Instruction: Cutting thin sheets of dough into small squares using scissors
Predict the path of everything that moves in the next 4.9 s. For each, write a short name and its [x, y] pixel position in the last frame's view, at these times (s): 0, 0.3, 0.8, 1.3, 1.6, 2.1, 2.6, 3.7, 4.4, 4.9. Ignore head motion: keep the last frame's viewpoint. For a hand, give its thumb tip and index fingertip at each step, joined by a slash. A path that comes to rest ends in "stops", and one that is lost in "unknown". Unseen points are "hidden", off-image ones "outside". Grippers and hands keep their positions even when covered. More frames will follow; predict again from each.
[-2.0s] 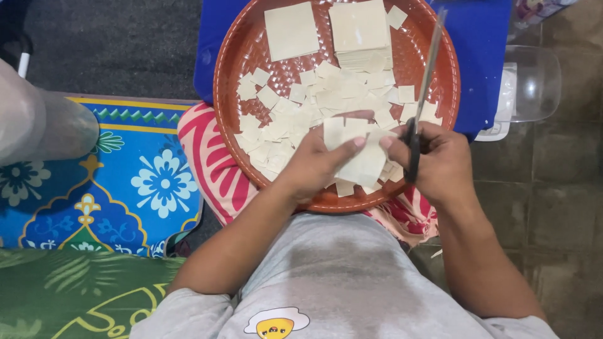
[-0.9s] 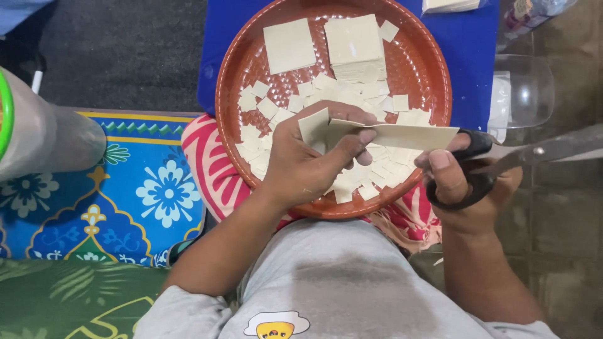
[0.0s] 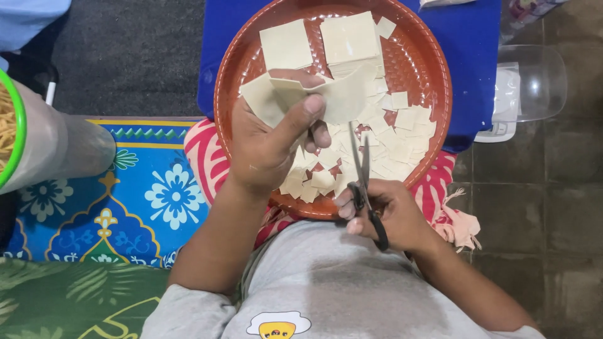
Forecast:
black-handled scissors: [364, 186] [379, 173] [382, 171] [377, 172] [375, 171] [373, 166] [436, 132] [368, 178] [369, 172] [385, 150]
dough sheet strips: [316, 94] [338, 110] [339, 113] [336, 115] [333, 113] [314, 112] [348, 136] [312, 93] [320, 113] [324, 140]
left hand: [315, 106]/[318, 84] [332, 119]/[332, 97] [338, 130]/[331, 103] [349, 135]/[324, 120] [347, 131]/[322, 116] [345, 125]/[322, 111] [371, 148]/[367, 134] [326, 98]/[317, 92] [340, 124]/[334, 113] [333, 109]/[347, 105]
right hand: [347, 230]/[341, 203] [357, 211]/[353, 194] [357, 208]/[356, 193] [353, 215]/[354, 195] [352, 211]/[356, 194] [354, 199]/[362, 203] [382, 153]/[392, 152] [353, 222]/[351, 202] [354, 208]/[362, 208] [356, 176]/[365, 179]

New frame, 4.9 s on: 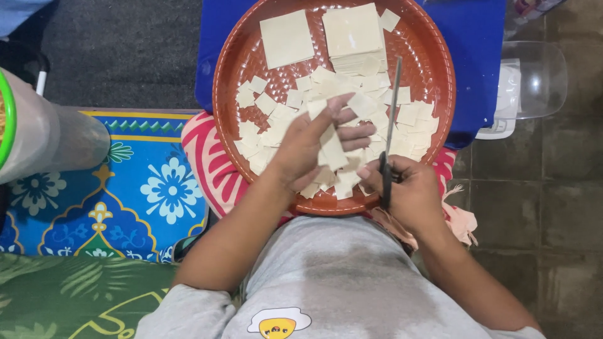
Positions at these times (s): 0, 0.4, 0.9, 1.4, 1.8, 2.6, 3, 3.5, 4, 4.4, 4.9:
black-handled scissors: [388, 146] [385, 142] [421, 128] [424, 138] [379, 163] [380, 159] [379, 159] [380, 160] [381, 159] [379, 163] [448, 147]
dough sheet strips: [327, 135] [335, 137] [353, 133] [349, 107] [346, 89] [350, 99] [350, 99] [350, 100] [330, 98] [330, 104] [368, 151]
left hand: [336, 103]/[350, 100] [317, 98]/[353, 89] [357, 132]/[360, 126] [352, 108]/[348, 100] [347, 94]/[340, 88] [361, 100]/[353, 93] [363, 101]/[355, 94] [364, 103]/[356, 95] [343, 92]/[352, 83] [344, 105]/[346, 82] [384, 164]/[381, 134]
right hand: [358, 172]/[367, 175] [345, 166]/[353, 167] [389, 152]/[399, 151] [387, 168]/[395, 160] [351, 202]/[359, 184] [356, 197]/[365, 191] [355, 200]/[362, 188] [356, 198]/[364, 192] [360, 193]/[370, 192] [360, 200]/[368, 196] [394, 164]/[405, 156]

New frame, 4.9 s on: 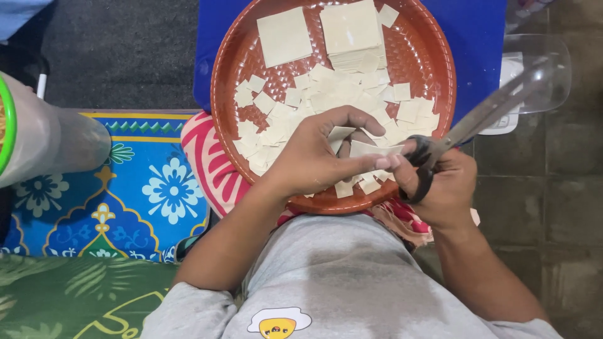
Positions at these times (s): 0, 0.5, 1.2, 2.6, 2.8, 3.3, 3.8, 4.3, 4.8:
black-handled scissors: [446, 143] [429, 141] [371, 163] [378, 137] [392, 134] [427, 125] [399, 154] [382, 159] [382, 155]
dough sheet strips: [366, 149] [350, 104] [340, 100] [339, 142] [346, 145] [352, 148] [327, 91] [355, 93] [358, 100]
left hand: [381, 162]/[378, 131] [345, 112]/[342, 100] [344, 104]/[339, 95] [328, 100]/[357, 77] [334, 103]/[363, 77] [358, 151]/[365, 142] [331, 88]/[331, 81] [347, 94]/[348, 85] [353, 99]/[352, 88]
right hand: [391, 161]/[402, 154] [377, 171]/[391, 167] [348, 207]/[352, 186] [347, 166]/[354, 159] [349, 160]/[360, 152] [388, 152]/[399, 140] [376, 186]/[380, 176] [366, 195]/[369, 184] [363, 188]/[369, 187]

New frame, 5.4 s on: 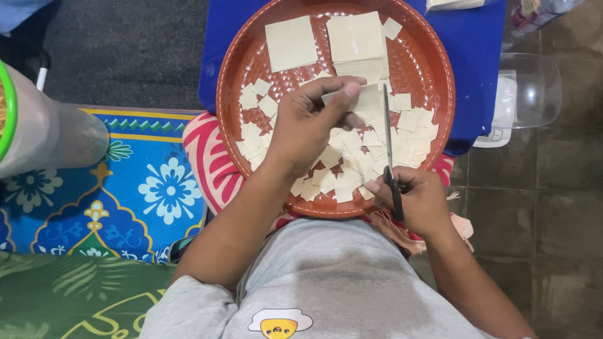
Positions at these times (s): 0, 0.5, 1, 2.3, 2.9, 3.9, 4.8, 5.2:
black-handled scissors: [390, 158] [384, 161] [375, 165] [379, 161] [474, 150] [479, 167] [478, 160] [475, 165]
dough sheet strips: [356, 98] [351, 88] [359, 84] [372, 104] hidden hidden hidden hidden
left hand: [356, 88]/[359, 83] [333, 77]/[342, 70] [341, 79]/[345, 70] [367, 106]/[358, 92] [311, 127]/[301, 86] [323, 124]/[310, 88] [340, 151]/[347, 109] [289, 75]/[290, 67]
right hand: [369, 185]/[377, 192] [367, 189]/[375, 192] [357, 196]/[364, 196] [356, 195]/[370, 195] [445, 148]/[447, 145] [440, 158]/[454, 157] [436, 160]/[449, 157] [436, 163]/[448, 162]

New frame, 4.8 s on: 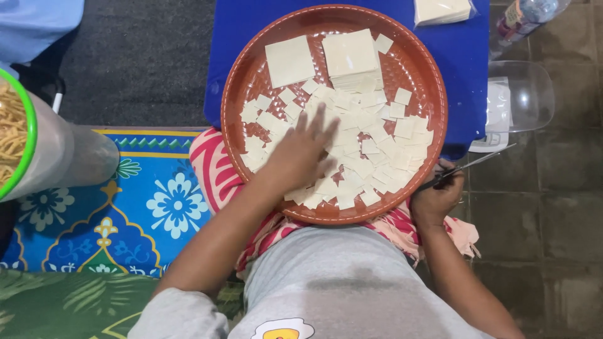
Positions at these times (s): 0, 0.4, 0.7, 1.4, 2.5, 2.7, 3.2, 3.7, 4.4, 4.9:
black-handled scissors: [466, 166] [464, 171] [462, 171] [463, 173] [463, 172] [461, 172] [459, 171] [458, 171] [447, 168] [447, 165]
left hand: [332, 160]/[337, 120] [282, 90]/[283, 82] [276, 82]/[278, 78] [288, 76]/[289, 49] [276, 92]/[281, 78] [280, 81]/[280, 77] [276, 80]/[277, 74] [277, 93]/[278, 80] [290, 95]/[287, 67] [289, 92]/[287, 65]

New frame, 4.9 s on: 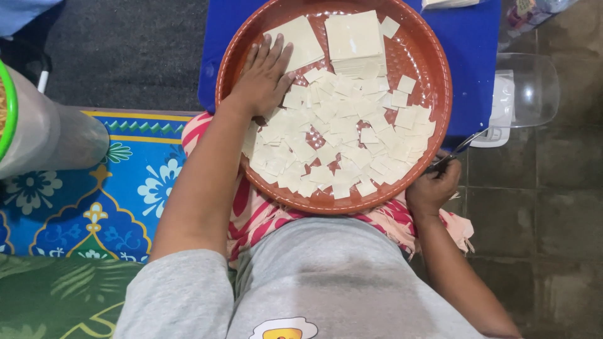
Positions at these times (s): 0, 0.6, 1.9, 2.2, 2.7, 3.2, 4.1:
black-handled scissors: [452, 153] [456, 149] [457, 149] [456, 150] [459, 148] [485, 162] [520, 94]
blue lap table: [350, 53] [350, 53] [350, 53] [350, 53] [350, 53] [350, 53] [365, 46]
left hand: [289, 73]/[288, 45] [290, 70]/[287, 40] [286, 68]/[289, 42] [287, 68]/[288, 41] [291, 70]/[292, 44] [293, 69]/[293, 45] [212, 72]/[202, 68]
right hand: [431, 164]/[436, 156] [426, 158]/[436, 153] [427, 157]/[438, 156] [426, 158]/[438, 155] [433, 154]/[440, 159] [451, 152]/[455, 149] [496, 96]/[494, 113]

